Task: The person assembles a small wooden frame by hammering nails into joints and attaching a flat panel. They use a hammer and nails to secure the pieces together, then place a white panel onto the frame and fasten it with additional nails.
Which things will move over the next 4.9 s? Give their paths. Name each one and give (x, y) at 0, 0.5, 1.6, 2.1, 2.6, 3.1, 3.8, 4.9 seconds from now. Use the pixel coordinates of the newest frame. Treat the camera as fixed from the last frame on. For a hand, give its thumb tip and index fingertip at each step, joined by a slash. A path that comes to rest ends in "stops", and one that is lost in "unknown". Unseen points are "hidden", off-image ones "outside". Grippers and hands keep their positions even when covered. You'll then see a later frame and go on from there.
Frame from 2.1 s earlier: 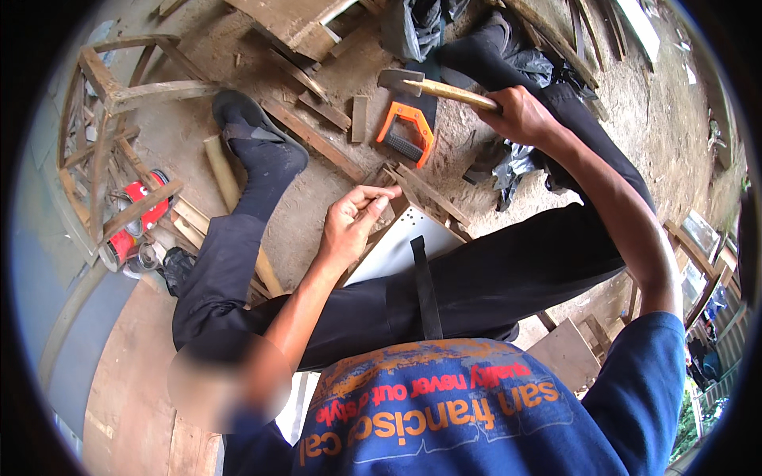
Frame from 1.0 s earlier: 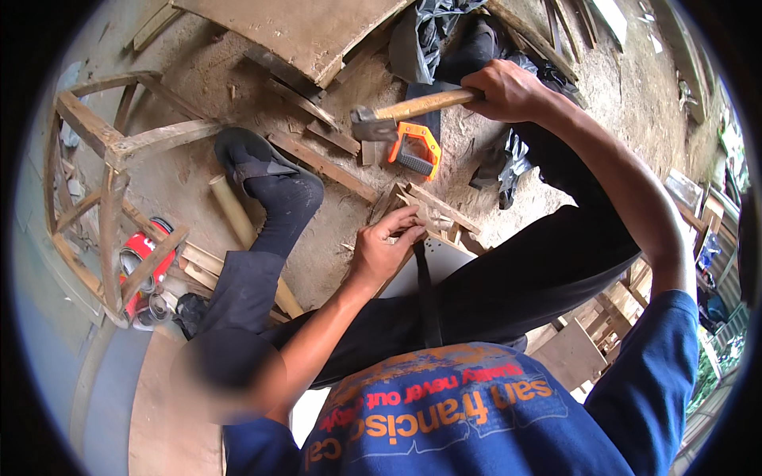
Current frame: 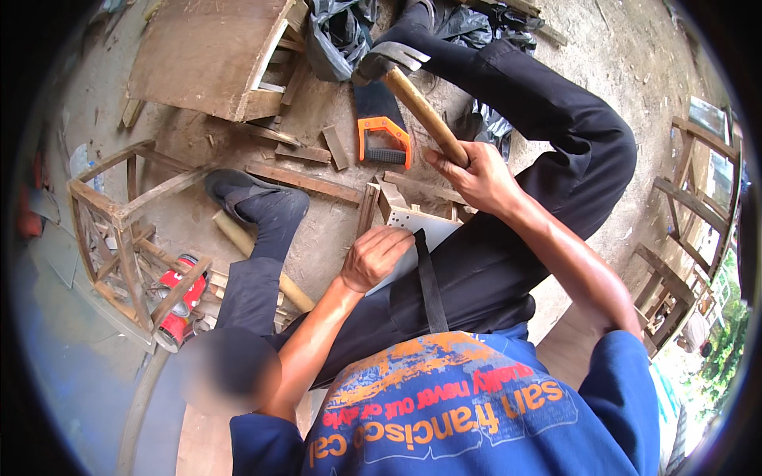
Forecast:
claw hammer with wooden handle: (417, 105) (408, 148) (452, 216) (449, 219) (462, 220) (419, 181) (422, 153) outside
left hand: (400, 247)/(409, 238) (393, 241)/(403, 234) (394, 229)/(399, 223) (396, 227)/(399, 221) (399, 227)/(403, 221) (391, 232)/(395, 227) (391, 224)/(394, 217) (129, 303)/(132, 282)
right hand: (431, 160)/(438, 161) (450, 172)/(463, 166) (500, 189)/(505, 177) (498, 192)/(503, 180) (501, 186)/(506, 175) (471, 157)/(475, 144) (472, 142)/(479, 130) (373, 127)/(392, 118)

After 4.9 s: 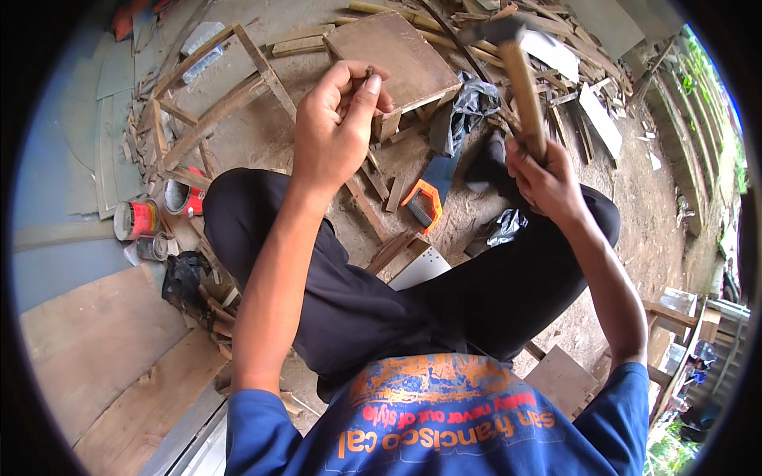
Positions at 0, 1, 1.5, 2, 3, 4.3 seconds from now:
claw hammer with wooden handle: (524, 90) (409, 13) (425, 0) outside (387, 213) (336, 253)
dark metal nail: (369, 74) hidden hidden hidden hidden (362, 272)
left hand: (377, 81)/(387, 82) (349, 65)/(350, 61) outside/(454, 5) unknown
right hand: (509, 144)/(508, 152) (410, 29)/(422, 44) (463, 11)/(463, 24) (546, 22)/(551, 31) (423, 225)/(424, 220) (369, 259)/(367, 254)

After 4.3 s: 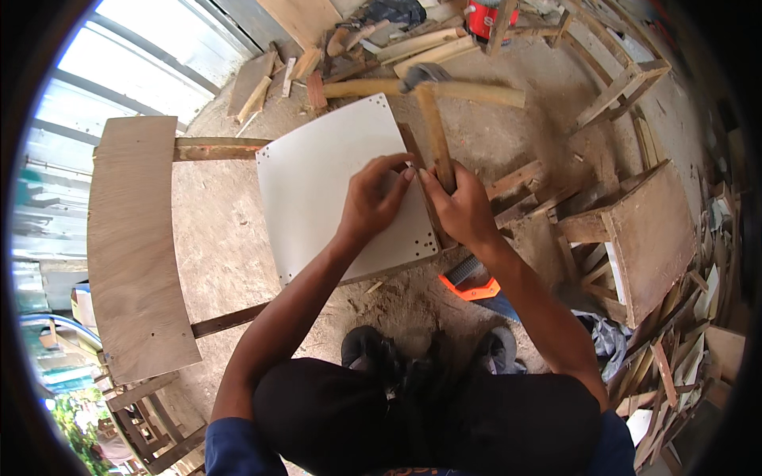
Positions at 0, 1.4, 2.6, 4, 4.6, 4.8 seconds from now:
claw hammer with wooden handle: (436, 133) (436, 74) (520, 163) (467, 295) (459, 302) (455, 308)
left hand: (411, 174)/(410, 160) (400, 156)/(399, 161) (402, 154)/(402, 157) (412, 156)/(404, 156) (408, 153)/(400, 154) (396, 145)/(395, 152)
right hand: (427, 176)/(431, 179) (439, 106)/(449, 119) (537, 184)/(548, 191) (494, 279)/(504, 258) (483, 310)/(497, 294) (484, 320)/(497, 305)

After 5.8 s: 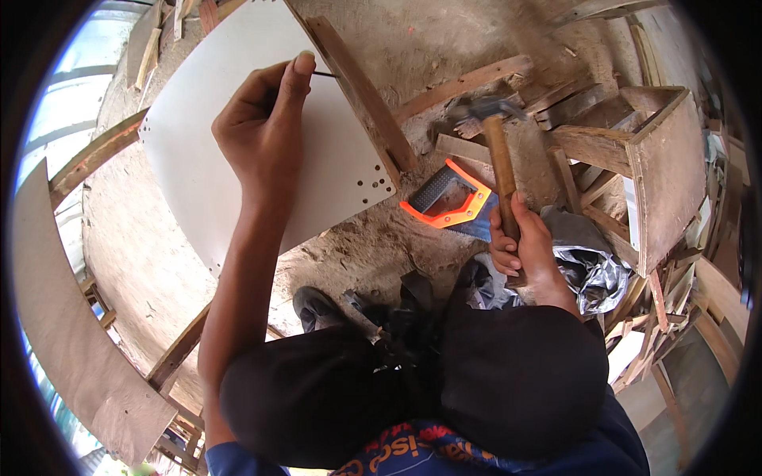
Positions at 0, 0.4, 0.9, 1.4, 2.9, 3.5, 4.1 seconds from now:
claw hammer with wooden handle: (501, 167) (459, 187) (463, 52) (390, 76) (367, 21) stops
dark metal nail: (323, 74) (318, 75) (321, 73) (316, 84) (324, 95) (369, 173) (366, 171)
left hand: (311, 61)/(307, 66) (309, 61)/(306, 66) (309, 61)/(306, 72) (295, 72)/(302, 80) (318, 97)/(318, 90) (366, 181)/(363, 168) (359, 182)/(360, 166)
right hand: (516, 190)/(493, 225) (497, 203)/(476, 241) (430, 105)/(436, 118) (382, 120)/(384, 118) (343, 105)/(370, 86) (343, 107)/(372, 86) (341, 101)/(370, 85)

